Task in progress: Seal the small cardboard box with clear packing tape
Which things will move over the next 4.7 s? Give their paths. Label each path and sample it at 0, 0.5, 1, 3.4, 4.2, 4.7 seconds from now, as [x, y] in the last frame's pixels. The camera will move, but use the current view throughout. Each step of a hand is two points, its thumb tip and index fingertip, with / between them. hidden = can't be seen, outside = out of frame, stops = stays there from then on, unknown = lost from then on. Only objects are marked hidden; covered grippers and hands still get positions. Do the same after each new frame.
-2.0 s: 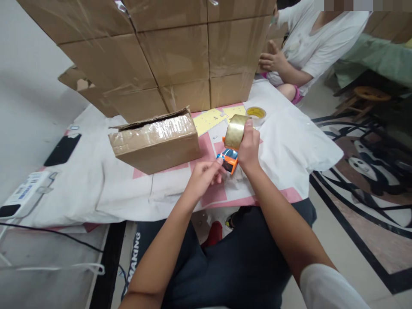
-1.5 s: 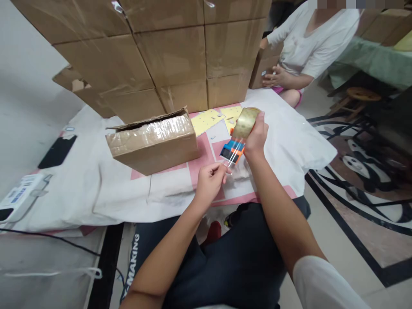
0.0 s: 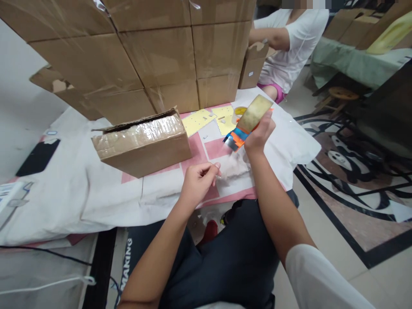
small cardboard box: [143, 144] [143, 144] [143, 144] [143, 144] [143, 143] [152, 141]
orange and blue tape dispenser with tape roll: [248, 124] [234, 135] [274, 117] [224, 132] stops
strip of clear tape: [223, 160] [225, 163] [228, 152] [178, 156] [118, 129] [125, 131]
left hand: [219, 163]/[220, 177] [219, 163]/[216, 177] [214, 164]/[210, 182] [179, 153]/[186, 167] [140, 157]/[125, 126] [145, 157]/[142, 135]
right hand: [273, 103]/[250, 116] [253, 102]/[238, 114] [314, 114]/[268, 110] [248, 112]/[252, 120] [98, 113]/[123, 117] unknown

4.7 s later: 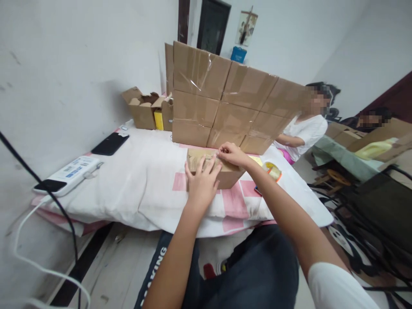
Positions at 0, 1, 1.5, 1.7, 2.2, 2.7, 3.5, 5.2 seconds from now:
small cardboard box: [216, 167] [215, 169] [211, 167] [211, 166] [210, 167] [211, 168] [208, 167] [203, 167]
orange and blue tape dispenser with tape roll: [270, 175] [270, 175] [269, 183] [276, 185] [284, 184] [288, 186] stops
left hand: [216, 179]/[223, 164] [223, 174]/[226, 167] [221, 174]/[223, 166] [221, 173]/[223, 165] [219, 175]/[223, 165] [218, 175]/[227, 164] [215, 177]/[222, 166] unknown

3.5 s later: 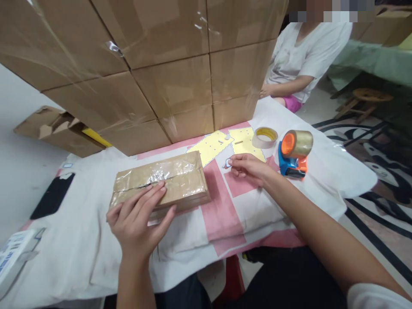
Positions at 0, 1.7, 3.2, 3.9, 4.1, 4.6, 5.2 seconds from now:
small cardboard box: [160, 186] [155, 190] [174, 189] [173, 192] [171, 191] [174, 190] [174, 192]
right hand: [227, 164]/[232, 165] [201, 201]/[197, 170] [208, 214]/[206, 189] [204, 223]/[197, 206] [204, 223]/[200, 222] [208, 216]/[207, 212] [210, 212]/[208, 208]

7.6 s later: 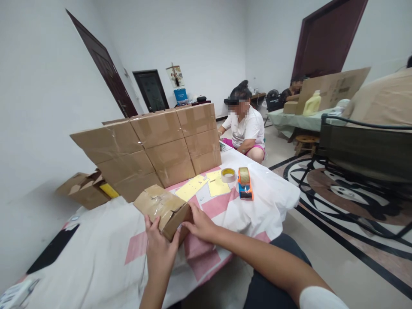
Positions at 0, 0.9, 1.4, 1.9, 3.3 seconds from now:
small cardboard box: [162, 209] [163, 209] [211, 137] [248, 149] [235, 150]
left hand: [179, 227]/[159, 215] [178, 227]/[159, 215] [224, 164]/[211, 149] [248, 161]/[244, 147] [240, 158]/[233, 148]
right hand: [182, 225]/[184, 204] [183, 225]/[184, 205] [226, 164]/[235, 150] [251, 159]/[258, 154] [241, 164]/[242, 171]

